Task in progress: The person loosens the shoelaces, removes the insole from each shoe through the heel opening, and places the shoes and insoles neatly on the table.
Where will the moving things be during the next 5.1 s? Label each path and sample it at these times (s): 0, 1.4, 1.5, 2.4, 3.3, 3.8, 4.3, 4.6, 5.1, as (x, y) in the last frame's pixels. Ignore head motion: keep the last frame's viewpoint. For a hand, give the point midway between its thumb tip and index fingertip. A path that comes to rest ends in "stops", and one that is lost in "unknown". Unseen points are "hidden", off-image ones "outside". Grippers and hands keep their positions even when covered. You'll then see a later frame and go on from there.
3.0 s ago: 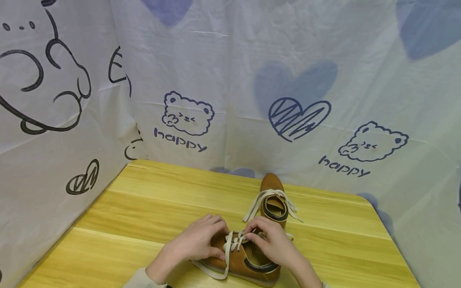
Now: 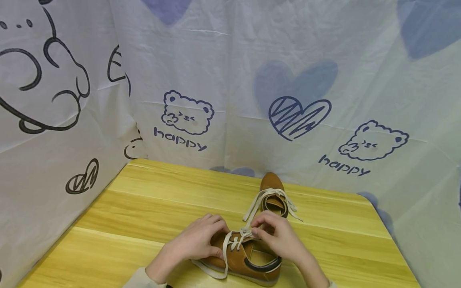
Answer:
right hand: (249, 225) (255, 227) (256, 228) (249, 233) (261, 226) (261, 228) (251, 233) (252, 231) (267, 224)

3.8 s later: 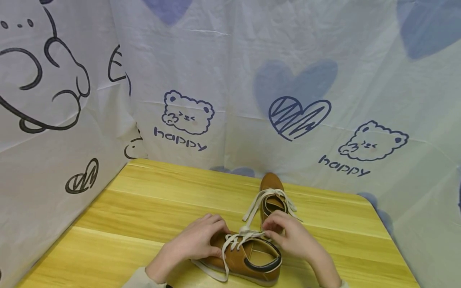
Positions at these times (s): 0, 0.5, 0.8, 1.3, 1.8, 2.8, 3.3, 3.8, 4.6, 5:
right hand: (261, 228) (251, 233) (252, 231) (267, 224) (278, 230) (254, 232) (253, 233) (269, 231) (273, 229) (259, 229)

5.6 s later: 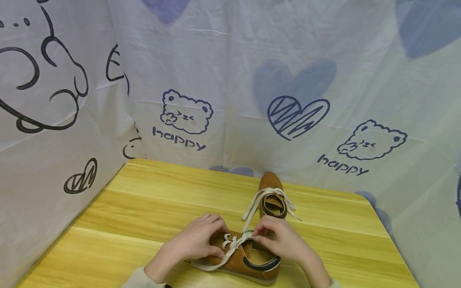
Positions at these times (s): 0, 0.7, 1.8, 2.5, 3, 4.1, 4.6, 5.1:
white shoelace: (239, 240) (242, 238) (242, 238) (238, 240) (239, 240) (249, 235) stops
right hand: (251, 233) (265, 230) (267, 226) (250, 234) (251, 232) (278, 217) (298, 210) (307, 220)

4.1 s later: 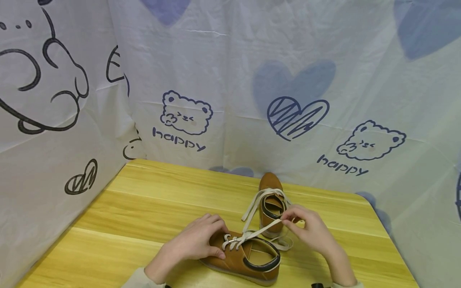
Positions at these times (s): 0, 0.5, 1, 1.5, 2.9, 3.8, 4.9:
brown leather shoe: (236, 258) (237, 259) (237, 259) (236, 258) (240, 256) (228, 238) (221, 238)
white shoelace: (249, 235) (253, 235) (253, 236) (252, 236) (243, 230) (243, 230) (228, 221)
left hand: (226, 241) (226, 240) (226, 240) (226, 240) (228, 234) (215, 223) (217, 221)
right hand: (278, 217) (298, 211) (306, 220) (298, 211) (265, 239) (241, 237) (228, 225)

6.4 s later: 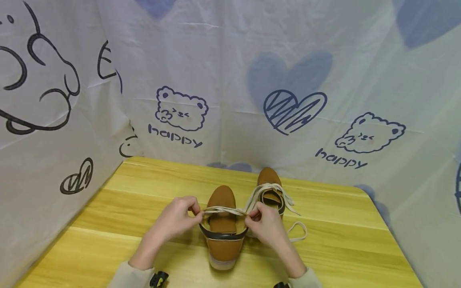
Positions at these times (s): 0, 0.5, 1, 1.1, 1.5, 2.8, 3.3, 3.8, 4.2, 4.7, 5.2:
brown leather shoe: (223, 226) (222, 232) (222, 234) (222, 234) (221, 234) (222, 235) stops
white shoelace: (224, 210) (222, 211) (223, 213) (219, 219) stops
left hand: (200, 213) (204, 217) (212, 211) (211, 203) (216, 189) (208, 201) (202, 211) (197, 220) stops
right hand: (247, 215) (240, 218) (234, 220) (233, 223) (227, 242) (245, 247) (256, 236) (256, 228) (247, 221) (239, 223) (238, 224)

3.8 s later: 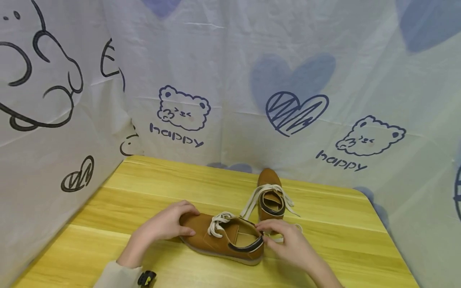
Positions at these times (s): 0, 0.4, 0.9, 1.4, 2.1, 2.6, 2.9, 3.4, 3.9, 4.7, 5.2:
right hand: (257, 229) (248, 221) (240, 224) (238, 225) (239, 227) (239, 227) (240, 230) (242, 231) (240, 230) (235, 224) (236, 221)

